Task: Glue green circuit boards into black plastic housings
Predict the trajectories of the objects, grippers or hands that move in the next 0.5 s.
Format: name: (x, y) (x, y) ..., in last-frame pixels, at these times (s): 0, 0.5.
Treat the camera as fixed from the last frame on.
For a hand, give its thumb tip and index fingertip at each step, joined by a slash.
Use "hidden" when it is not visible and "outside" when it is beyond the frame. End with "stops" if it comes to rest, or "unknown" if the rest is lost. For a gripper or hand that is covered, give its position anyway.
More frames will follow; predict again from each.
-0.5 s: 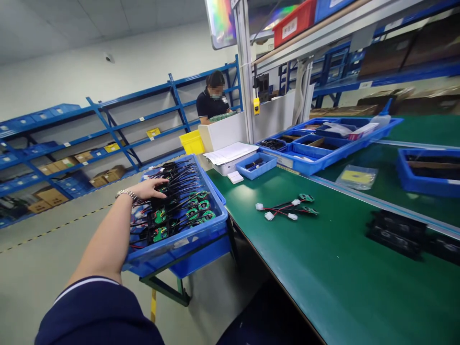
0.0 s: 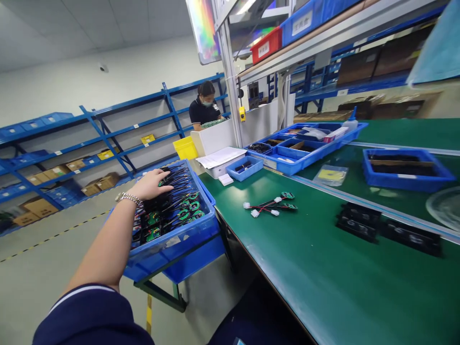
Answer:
left hand: (173, 185)/(170, 171) (321, 260)/(334, 241)

